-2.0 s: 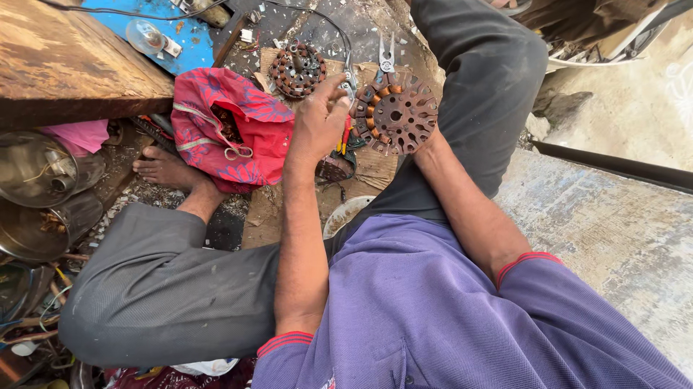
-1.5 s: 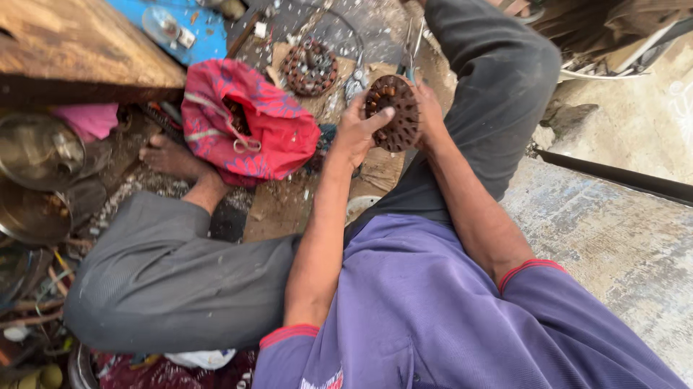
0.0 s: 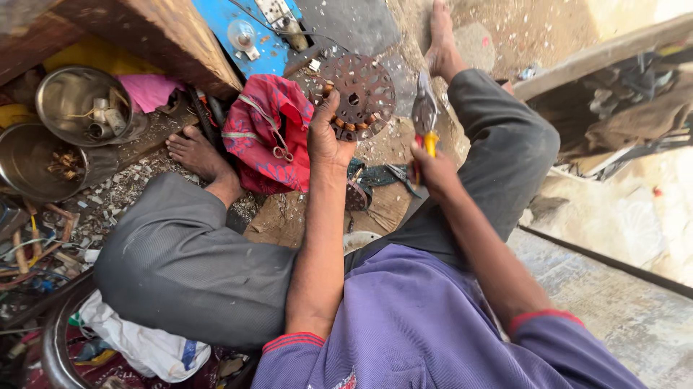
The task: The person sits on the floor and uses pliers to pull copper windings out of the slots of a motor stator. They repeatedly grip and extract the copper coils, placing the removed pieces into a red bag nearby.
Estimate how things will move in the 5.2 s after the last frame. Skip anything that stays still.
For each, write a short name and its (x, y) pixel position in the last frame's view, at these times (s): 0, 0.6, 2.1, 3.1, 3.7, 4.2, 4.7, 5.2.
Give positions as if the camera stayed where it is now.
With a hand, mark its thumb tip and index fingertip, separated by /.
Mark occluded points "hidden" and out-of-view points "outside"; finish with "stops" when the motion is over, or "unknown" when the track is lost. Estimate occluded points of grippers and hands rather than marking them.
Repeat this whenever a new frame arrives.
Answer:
round rusty motor stator with copper coils: (354, 98) (346, 99) (352, 99) (389, 101) (377, 92) (335, 94) (346, 91) (361, 100)
snips with yellow and red handles: (424, 128) (425, 169) (462, 149) (455, 168) (442, 165) (442, 156) (439, 161) (428, 167)
left hand: (331, 96)/(334, 84) (304, 94)/(327, 83) (309, 97)/(328, 92) (348, 100)/(365, 95) (338, 97)/(356, 93) (304, 102)/(319, 93) (334, 100)/(333, 90) (326, 97)/(343, 91)
right hand: (413, 148)/(414, 153) (447, 201)/(441, 194) (464, 185)/(470, 190) (449, 200)/(463, 185) (443, 199)/(450, 188) (450, 170)/(473, 161) (452, 199)/(448, 187) (445, 197)/(444, 180)

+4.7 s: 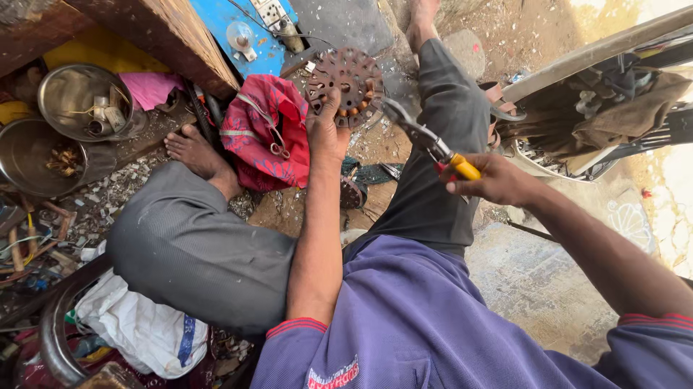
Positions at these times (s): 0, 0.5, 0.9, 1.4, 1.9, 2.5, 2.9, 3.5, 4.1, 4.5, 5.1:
round rusty motor stator with copper coils: (344, 88) (359, 97) (368, 81) (367, 74) (353, 82) (354, 90) (350, 98) (352, 85) (363, 96) (355, 89) (346, 95)
snips with yellow and red handles: (436, 148) (425, 155) (422, 141) (422, 133) (421, 141) (415, 146) (445, 126) (437, 146) (430, 154) (422, 143) (411, 138)
left hand: (333, 96)/(331, 87) (325, 93)/(341, 88) (331, 79)/(345, 72) (318, 73)/(337, 72) (313, 88)/(327, 81) (317, 76)/(343, 75) (313, 100)/(322, 97) (331, 86)/(332, 84) (326, 88)/(341, 74) (326, 83)/(336, 82) (318, 86)/(329, 96)
right hand: (447, 191)/(443, 180) (441, 189)/(439, 174) (428, 170)/(443, 163) (432, 162)/(443, 155) (433, 173)/(441, 155) (425, 175)/(437, 162) (445, 158)/(465, 152) (456, 190)/(451, 178) (444, 188)/(442, 167) (430, 175)/(443, 158) (426, 160)/(442, 151)

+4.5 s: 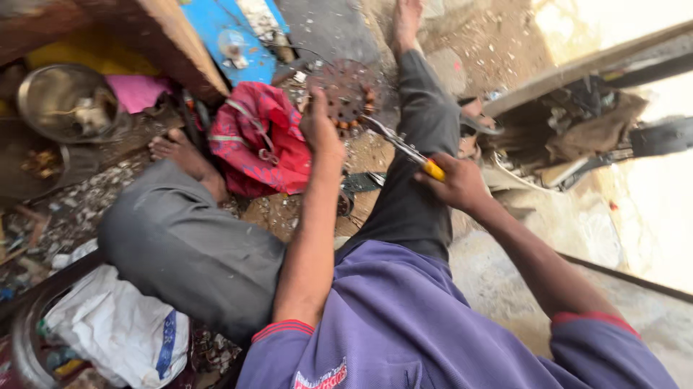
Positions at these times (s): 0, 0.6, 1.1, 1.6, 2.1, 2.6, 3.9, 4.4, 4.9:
round rusty motor stator with copper coils: (342, 97) (333, 103) (332, 104) (327, 100) (335, 96) (333, 102) (339, 103) (339, 101) (309, 101)
snips with yellow and red handles: (407, 150) (396, 145) (393, 145) (392, 140) (402, 136) (395, 143) (399, 150) (400, 143) (421, 137)
left hand: (313, 91)/(323, 90) (306, 94)/(317, 104) (307, 99)/(312, 92) (301, 95)/(310, 91) (302, 94)/(313, 91) (305, 88)/(316, 98) (305, 97)/(318, 88) (311, 92)/(321, 108) (286, 105)/(289, 102)
right hand: (416, 181)/(428, 164) (411, 167)/(426, 159) (407, 170)/(422, 159) (409, 160)/(424, 151) (419, 162)/(435, 145) (413, 166)/(423, 143) (413, 176)/(424, 161) (413, 178)/(421, 165) (420, 157)/(439, 150)

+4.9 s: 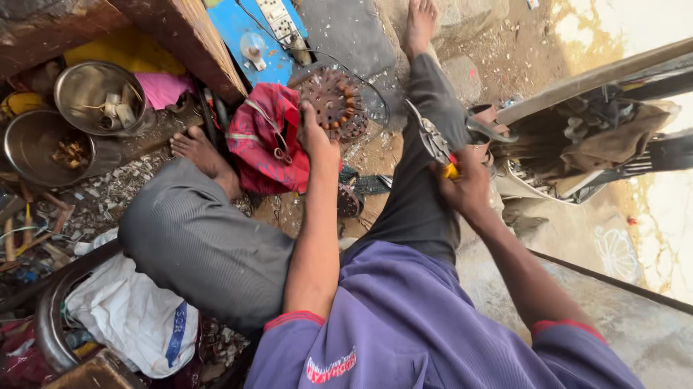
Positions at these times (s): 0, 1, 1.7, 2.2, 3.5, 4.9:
round rusty motor stator with copper coils: (328, 105) (353, 100) (374, 105) (363, 101) (352, 103) (348, 102)
snips with yellow and red handles: (435, 144) (421, 155) (429, 161) (421, 152) (420, 159) (420, 163)
left hand: (305, 107)/(309, 105) (320, 94)/(337, 82) (345, 92)/(347, 84) (328, 91)/(344, 83) (319, 95)/(336, 82) (314, 95)/(333, 83)
right hand: (434, 164)/(453, 158) (436, 191)/(431, 180) (433, 188)/(444, 175) (428, 172)/(443, 165) (431, 196)/(432, 179) (436, 200)/(428, 189)

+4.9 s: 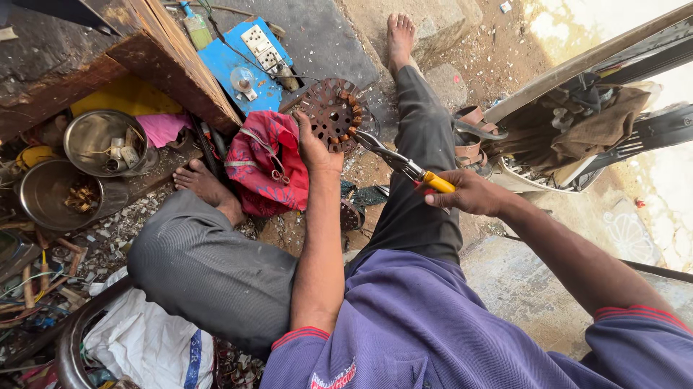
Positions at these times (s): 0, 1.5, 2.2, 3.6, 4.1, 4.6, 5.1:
round rusty motor stator with copper coils: (330, 116) (326, 111) (348, 120) (336, 112) (339, 115) (344, 113) (350, 119)
left hand: (296, 113)/(314, 99) (304, 113)/(310, 102) (313, 113)/(335, 104) (300, 112)/(313, 102) (302, 107)/(317, 95) (304, 108)/(327, 92) (307, 110)/(332, 93)
right hand: (426, 201)/(419, 191) (430, 199)/(428, 194) (430, 197)/(431, 190) (419, 197)/(424, 190) (406, 180)/(421, 171) (409, 193)/(421, 180) (406, 187)/(420, 182)

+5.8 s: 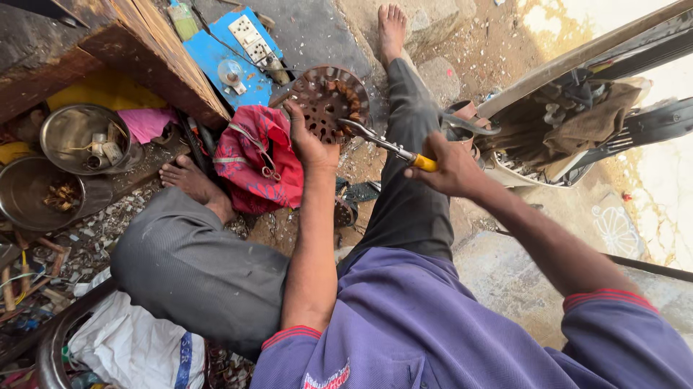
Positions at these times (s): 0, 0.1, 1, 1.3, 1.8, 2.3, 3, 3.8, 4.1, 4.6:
round rusty motor stator with copper coils: (328, 106) (335, 105) (326, 92) (328, 93) (326, 87) (334, 93) (342, 105) (339, 101) (332, 102) (330, 119)
snips with yellow and red handles: (394, 149) (398, 150) (404, 152) (403, 151) (407, 145) (405, 143) (407, 158) (393, 155) (394, 155) (400, 154)
left hand: (290, 108)/(310, 89) (293, 105)/(315, 87) (312, 99)/(309, 97) (312, 100)/(309, 96) (314, 99)/(309, 91) (319, 102)/(314, 94) (295, 98)/(317, 77) (294, 92)/(317, 75) (292, 103)/(304, 94) (294, 99)/(312, 81)
right hand: (409, 174)/(424, 158) (412, 175)/(421, 160) (420, 185)/(418, 180) (417, 184)/(416, 178) (424, 180)/(420, 170) (419, 179)/(416, 172) (417, 189)/(421, 171) (407, 172)/(418, 156) (407, 184)/(415, 179) (419, 166)/(427, 153)

